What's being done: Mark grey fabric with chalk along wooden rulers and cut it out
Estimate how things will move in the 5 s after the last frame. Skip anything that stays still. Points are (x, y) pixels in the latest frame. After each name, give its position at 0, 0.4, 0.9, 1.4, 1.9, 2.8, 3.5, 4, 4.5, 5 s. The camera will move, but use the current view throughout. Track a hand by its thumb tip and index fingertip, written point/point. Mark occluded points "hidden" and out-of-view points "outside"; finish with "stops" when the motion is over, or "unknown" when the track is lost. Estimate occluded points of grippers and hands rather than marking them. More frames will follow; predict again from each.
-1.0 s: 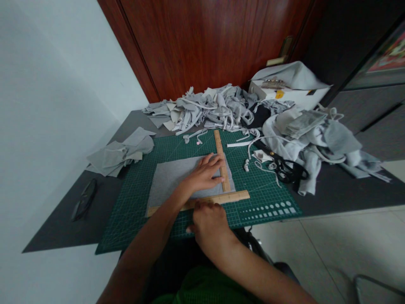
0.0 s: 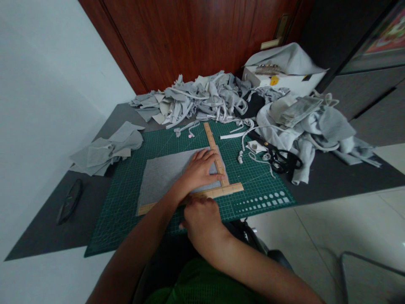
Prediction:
left hand: (224, 177)/(221, 158) (223, 179)/(222, 161) (222, 180)/(221, 161) (222, 180)/(222, 161) (221, 182)/(221, 161) (223, 186)/(222, 163) (222, 182)/(221, 162) stops
right hand: (184, 222)/(190, 210) (184, 221)/(190, 209) (185, 222)/(189, 210) (185, 219)/(190, 203) (192, 207)/(190, 203) (191, 218)/(189, 207) (189, 211)/(188, 207) (191, 210)/(188, 208) stops

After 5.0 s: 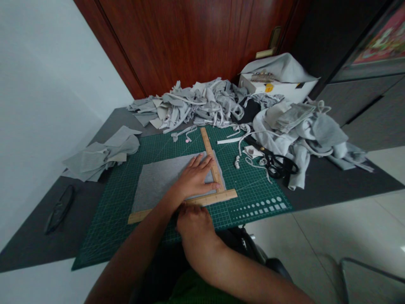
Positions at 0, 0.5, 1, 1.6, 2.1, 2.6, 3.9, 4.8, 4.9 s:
right hand: (187, 214)/(183, 214) (184, 212)/(184, 212) (186, 214)/(182, 214) (184, 213)/(184, 212) (184, 213)/(182, 213) (185, 214)/(183, 213) (176, 224)/(178, 217) (192, 199)/(185, 190) (189, 196)/(182, 187)

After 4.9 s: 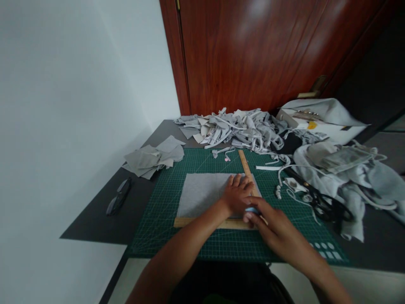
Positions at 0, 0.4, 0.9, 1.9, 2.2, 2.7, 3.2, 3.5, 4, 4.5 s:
small tailor's chalk: (251, 209) (263, 161) (259, 163) (256, 163) (259, 165) (251, 166) (252, 166) (252, 167) (252, 168) (257, 166)
left hand: (257, 203)/(252, 184) (264, 212)/(253, 184) (263, 211)/(253, 183) (262, 210)/(252, 181) (262, 211)/(253, 181) (262, 208)/(249, 177) (263, 208)/(252, 179) stops
right hand: (248, 211)/(238, 200) (257, 159)/(259, 159) (255, 163)/(255, 162) (252, 162)/(253, 163) (250, 163)/(250, 165) (243, 167)/(249, 163) (250, 164)/(249, 168) (251, 166)/(246, 167) (250, 172)/(247, 164) (255, 169)/(251, 163)

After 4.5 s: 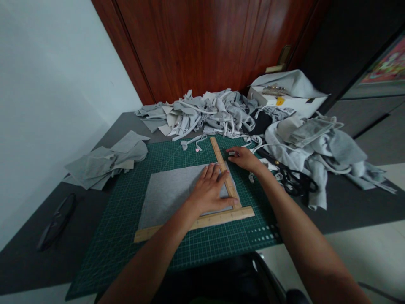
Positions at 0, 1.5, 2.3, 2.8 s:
right hand: (229, 158)/(225, 152) (225, 159)/(221, 154) (223, 161)/(219, 156) (223, 164)/(219, 158)

